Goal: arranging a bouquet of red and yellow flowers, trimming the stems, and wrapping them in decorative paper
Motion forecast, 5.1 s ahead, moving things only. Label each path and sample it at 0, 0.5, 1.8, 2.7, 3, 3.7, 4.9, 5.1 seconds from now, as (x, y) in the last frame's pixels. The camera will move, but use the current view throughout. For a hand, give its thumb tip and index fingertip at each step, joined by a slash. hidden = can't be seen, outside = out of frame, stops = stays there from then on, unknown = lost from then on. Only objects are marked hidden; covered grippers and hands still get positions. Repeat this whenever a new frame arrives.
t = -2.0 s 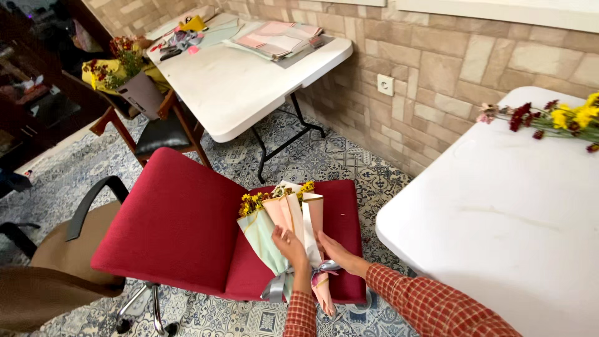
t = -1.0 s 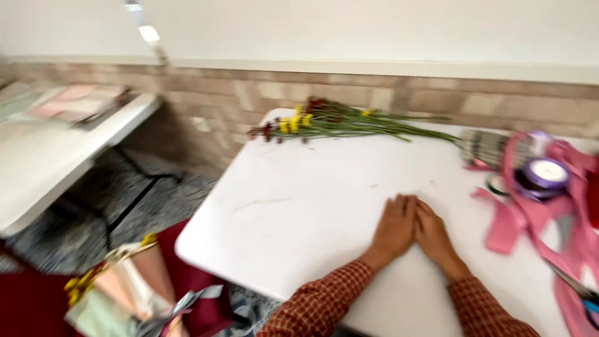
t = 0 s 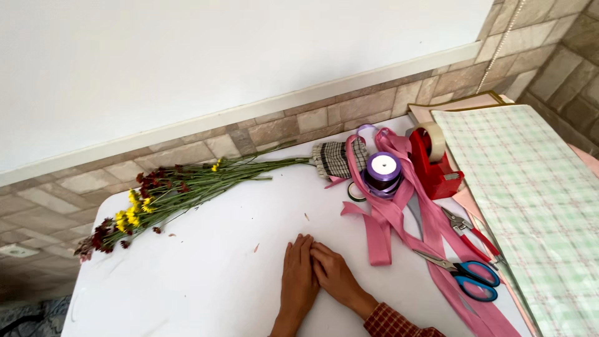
green plaid wrapping paper sheets: (533, 211) (533, 211) (533, 211) (533, 211) (554, 214) (556, 215) (572, 220) (576, 222)
left hand: (311, 261)/(310, 238) (297, 262)/(301, 240) (256, 247)/(263, 238) (526, 263)/(528, 238) (498, 243)/(495, 224) (530, 258)/(520, 231) (525, 255)/(507, 225) (516, 254)/(506, 228)
right hand: (312, 259)/(300, 255) (312, 261)/(299, 258) (321, 262)/(311, 253) (536, 271)/(538, 273) (530, 280)/(540, 277) (536, 276)/(544, 283) (542, 283)/(546, 289) (551, 286)/(550, 282)

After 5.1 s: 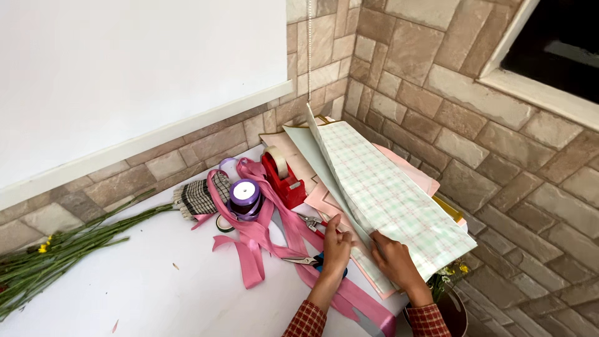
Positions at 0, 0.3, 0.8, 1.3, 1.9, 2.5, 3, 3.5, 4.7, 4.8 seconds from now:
green plaid wrapping paper sheets: (386, 197) (392, 205) (377, 210) (254, 273) outside (179, 334) outside outside outside outside
left hand: (348, 232)/(340, 215) (360, 225)/(342, 214) (336, 208)/(329, 189) (177, 292)/(162, 260) outside outside outside outside outside outside
right hand: (372, 248)/(372, 245) (375, 253)/(374, 215) (381, 274)/(364, 254) (337, 257)/(331, 236) (195, 295)/(190, 273) (211, 288)/(208, 284) (214, 276)/(214, 274) (210, 290)/(207, 279) (209, 286)/(208, 281) (208, 280)/(207, 286)

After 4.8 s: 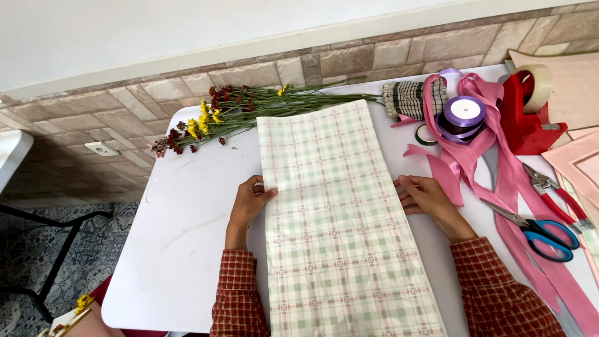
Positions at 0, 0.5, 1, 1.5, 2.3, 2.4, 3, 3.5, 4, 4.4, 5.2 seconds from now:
green plaid wrapping paper sheets: (337, 217) (341, 226) (347, 226) (347, 204) stops
bunch of red and yellow flower stems: (262, 106) (262, 106) (262, 106) (262, 106) (262, 106) (262, 106) (271, 105) (280, 99) (277, 90) (275, 90) (274, 164)
left hand: (277, 190)/(272, 182) (274, 191)/(268, 193) (281, 187)/(273, 182) (305, 173)/(305, 162) (298, 151)/(306, 145) (296, 151)/(303, 144) (293, 150)/(300, 144) (292, 151)/(299, 145) (293, 151)/(299, 144) (293, 152)/(300, 145) (283, 151)/(295, 142)
right hand: (401, 176)/(392, 181) (389, 198)/(392, 194) (399, 181)/(395, 189) (405, 172)/(407, 177) (358, 132)/(354, 133) (343, 113)/(339, 112) (337, 101)/(337, 101) (343, 101)/(335, 94) (346, 85)/(337, 83) (332, 87)/(327, 87) (294, 160)/(290, 159)

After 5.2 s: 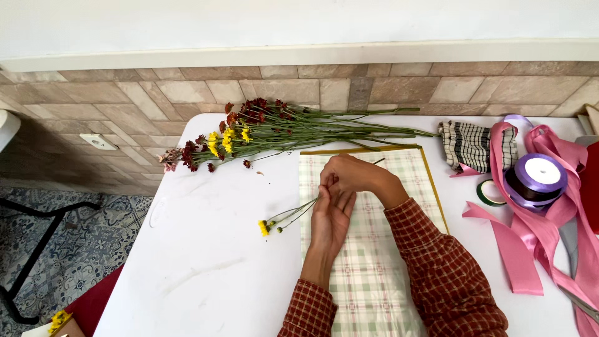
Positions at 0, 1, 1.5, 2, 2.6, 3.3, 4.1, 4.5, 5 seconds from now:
bunch of red and yellow flower stems: (314, 201) (316, 194) (300, 190) (299, 193) (301, 193) (300, 192) (298, 193) (295, 192) (294, 189)
left hand: (322, 185)/(335, 174) (342, 194)/(341, 179) (328, 189)/(332, 175) (320, 187)/(328, 175) (331, 187)/(338, 184) (333, 187)/(340, 183) (333, 186)/(337, 174) (324, 184)/(330, 179) (328, 186)/(335, 186)
right hand: (333, 196)/(328, 194) (349, 136)/(352, 136) (336, 177)/(339, 177) (334, 194)/(335, 188) (358, 140)/(356, 137) (361, 133)/(360, 136) (339, 191)/(334, 186) (331, 192)/(331, 189) (354, 140)/(353, 137)

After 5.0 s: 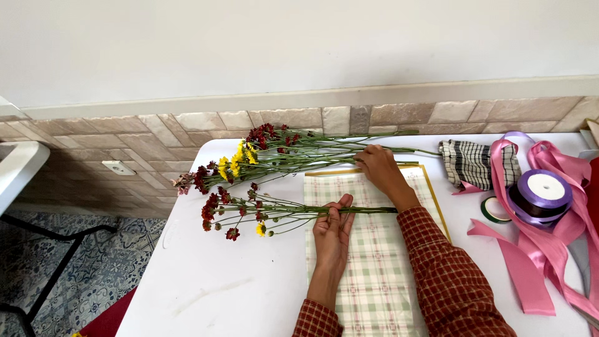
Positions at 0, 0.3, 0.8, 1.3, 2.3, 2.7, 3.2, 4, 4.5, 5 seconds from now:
bunch of red and yellow flower stems: (299, 212) (299, 210) (298, 211) (298, 212) (297, 213) (296, 212) (294, 209) (293, 209) (293, 218) (288, 217)
right hand: (358, 161)/(357, 159) (350, 165)/(348, 159) (353, 158)/(351, 156) (335, 195)/(334, 194) (351, 167)/(352, 171) (377, 149)/(368, 130) (368, 141)/(365, 136) (335, 199)/(326, 204) (339, 219)/(328, 220) (360, 174)/(349, 162)

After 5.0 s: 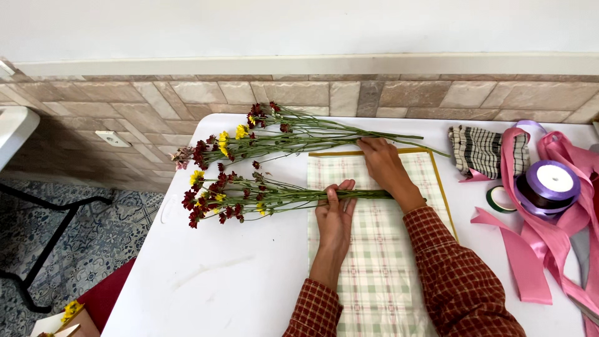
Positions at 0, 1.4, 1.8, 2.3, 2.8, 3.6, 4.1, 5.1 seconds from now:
right hand: (366, 156)/(356, 144) (382, 136)/(373, 138) (365, 141)/(362, 150) (350, 185)/(345, 191) (354, 196)/(346, 190) (358, 153)/(358, 152) (356, 169)/(360, 169) (366, 151)/(364, 153)

